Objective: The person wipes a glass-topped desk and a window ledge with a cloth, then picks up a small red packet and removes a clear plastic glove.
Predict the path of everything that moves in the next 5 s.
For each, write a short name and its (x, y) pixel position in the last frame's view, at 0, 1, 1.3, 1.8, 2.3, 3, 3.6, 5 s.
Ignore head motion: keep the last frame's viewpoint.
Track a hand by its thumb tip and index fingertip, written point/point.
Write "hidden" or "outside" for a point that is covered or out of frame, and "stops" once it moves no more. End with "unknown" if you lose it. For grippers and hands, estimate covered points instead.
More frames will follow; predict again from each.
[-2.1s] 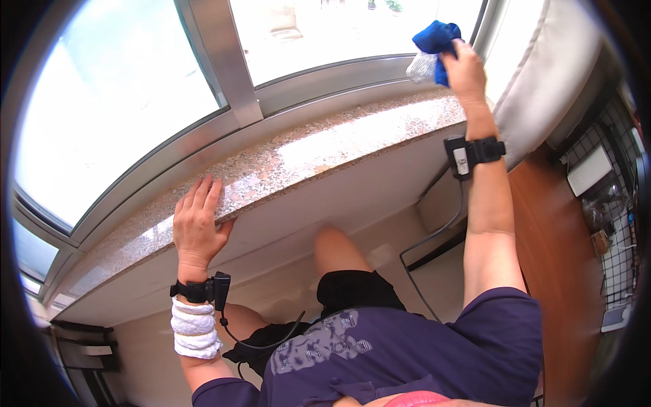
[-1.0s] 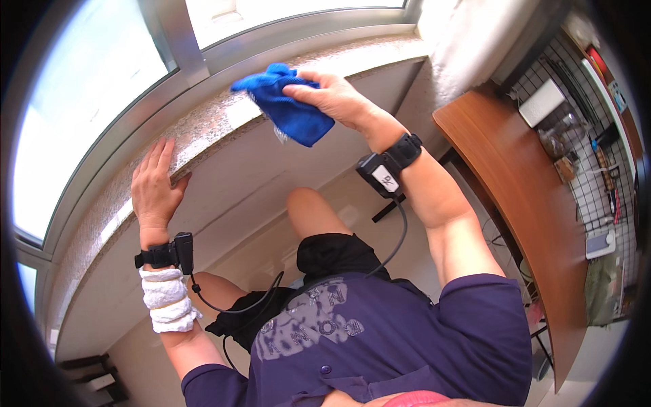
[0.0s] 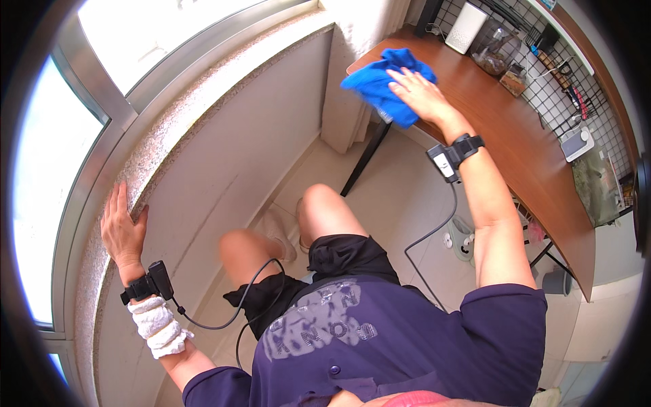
blue cleaning cloth with grey underside: (389, 84) (410, 91) (399, 90) (429, 71) (448, 61) (405, 85) (437, 75) (447, 106)
left hand: (138, 208)/(120, 179) (254, 156)/(249, 117) (347, 114)/(357, 78) (351, 112)/(358, 84) (353, 111)/(357, 94) (346, 106)/(354, 84) (341, 105)/(346, 84) (391, 124)/(403, 108)
right hand: (385, 87)/(386, 70) (404, 95)/(413, 80) (395, 101)/(400, 82) unknown

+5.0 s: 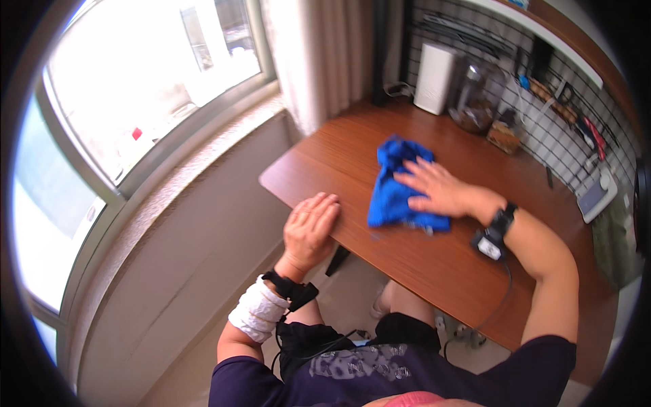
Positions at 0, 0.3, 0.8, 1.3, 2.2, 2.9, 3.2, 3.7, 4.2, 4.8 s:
blue cleaning cloth with grey underside: (405, 186) (443, 151) (449, 161) (425, 253) (511, 162) (493, 299) (506, 223) (540, 185) (518, 268) (539, 230)
left hand: (324, 222)/(334, 205) (318, 224)/(327, 205) (314, 228)/(325, 199) (375, 275)/(392, 248) (416, 302)/(437, 279) (445, 316)/(469, 293) (441, 315)/(466, 295) (434, 313)/(457, 294) (456, 326)/(482, 302) (487, 343)/(512, 324)
right hand: (412, 205)/(399, 176) (442, 163)/(437, 142) (447, 174)/(444, 151) (429, 279)/(411, 241) (504, 172)/(501, 153) (497, 320)/(485, 290) (508, 243)/(499, 212) (537, 194)/(534, 172) (520, 289)/(514, 257) (539, 248)/(531, 219)

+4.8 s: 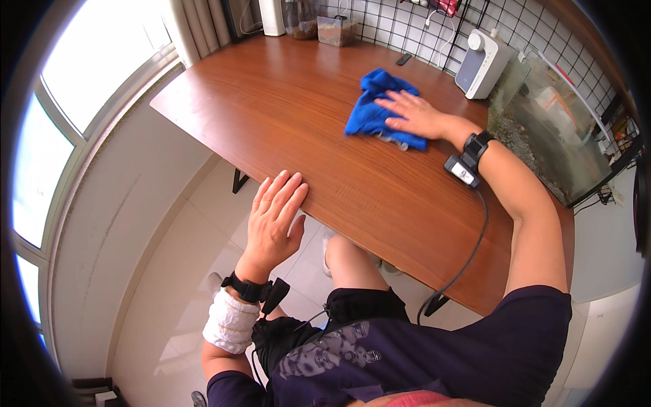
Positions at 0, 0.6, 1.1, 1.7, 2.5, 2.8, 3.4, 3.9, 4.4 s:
blue cleaning cloth with grey underside: (386, 110) (420, 93) (382, 208) (427, 202) (472, 195) (500, 175) (509, 274) (530, 199) (538, 274)
left hand: (295, 217)/(305, 184) (295, 213)/(299, 182) (324, 235)/(332, 201) (349, 249)/(359, 217) (400, 282)/(427, 254) (400, 283)/(427, 253) (407, 286)/(432, 251) (433, 298)/(463, 266) (429, 298)/(458, 268)
right hand: (385, 126)/(376, 102) (417, 102)/(417, 84) (396, 236)/(370, 198) unknown

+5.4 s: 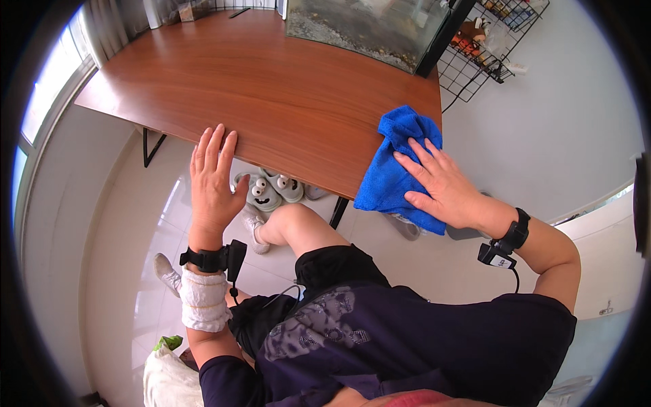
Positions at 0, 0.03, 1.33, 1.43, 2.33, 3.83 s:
blue cleaning cloth with grey underside: (404, 168) (401, 168) (396, 93) (382, 87) hidden (360, 135)
left hand: (239, 176)/(234, 131) (240, 176)/(235, 130) (243, 194)/(250, 142) (243, 194)/(251, 141) (172, 132)/(167, 105) (179, 109)/(181, 89)
right hand: (409, 197)/(400, 157) (405, 198)/(396, 157) (393, 107)/(394, 85) (382, 102)/(385, 81) unknown

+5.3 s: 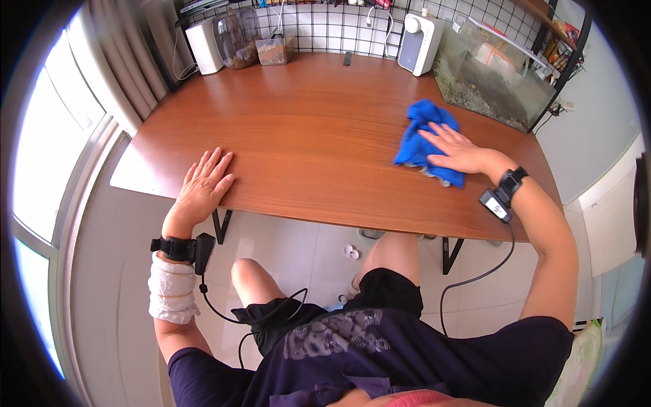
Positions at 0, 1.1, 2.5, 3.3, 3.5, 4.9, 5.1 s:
blue cleaning cloth with grey underside: (430, 142) hidden (205, 156) (238, 97) (318, 89) (209, 109) (261, 111)
left hand: (230, 176)/(228, 153) (223, 175)/(215, 147) (163, 164)/(163, 147) (150, 172)/(151, 155) (150, 173)/(151, 156) (148, 169)/(150, 155) (147, 167)/(148, 155)

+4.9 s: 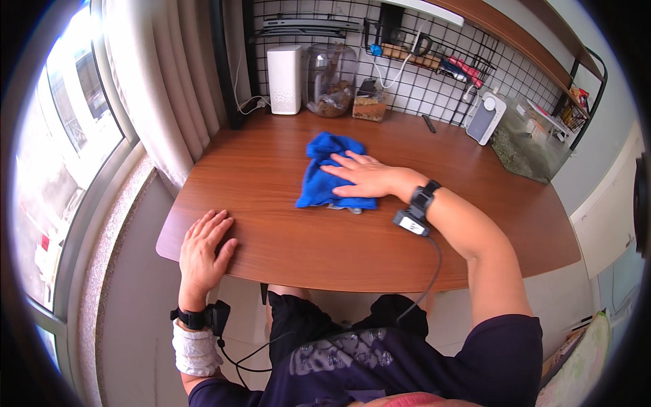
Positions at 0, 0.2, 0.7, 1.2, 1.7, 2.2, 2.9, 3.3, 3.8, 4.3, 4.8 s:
blue cleaning cloth with grey underside: (335, 173) (404, 188) (469, 207) stops
small red packet: hidden hidden hidden hidden hidden (522, 111) (454, 260) (429, 280) (421, 202) (389, 225) (409, 229)
torn red packet strip: hidden hidden hidden hidden hidden hidden hidden hidden (366, 247) (391, 256) (391, 256)
folded clear plastic glove: hidden hidden hidden hidden hidden hidden hidden hidden (415, 193) (379, 218) (349, 201)
left hand: (232, 241)/(227, 219) (227, 237)/(222, 219) (234, 241)/(226, 224) (384, 253)/(374, 228) (384, 251)/(370, 228) (386, 252)/(373, 231) (451, 261)/(449, 253) (427, 267)/(421, 271) (347, 213)/(341, 219) (373, 216)/(367, 212) (344, 196)/(345, 199)
right hand: (336, 194)/(326, 167) (404, 207)/(392, 179) (458, 226)/(446, 197) (467, 190)/(453, 170) (521, 106)/(525, 95) (528, 110)/(524, 106) (459, 248)/(455, 249) (430, 256)/(428, 264) (422, 182)/(417, 189) (388, 207)/(383, 209) (406, 217)/(402, 200)

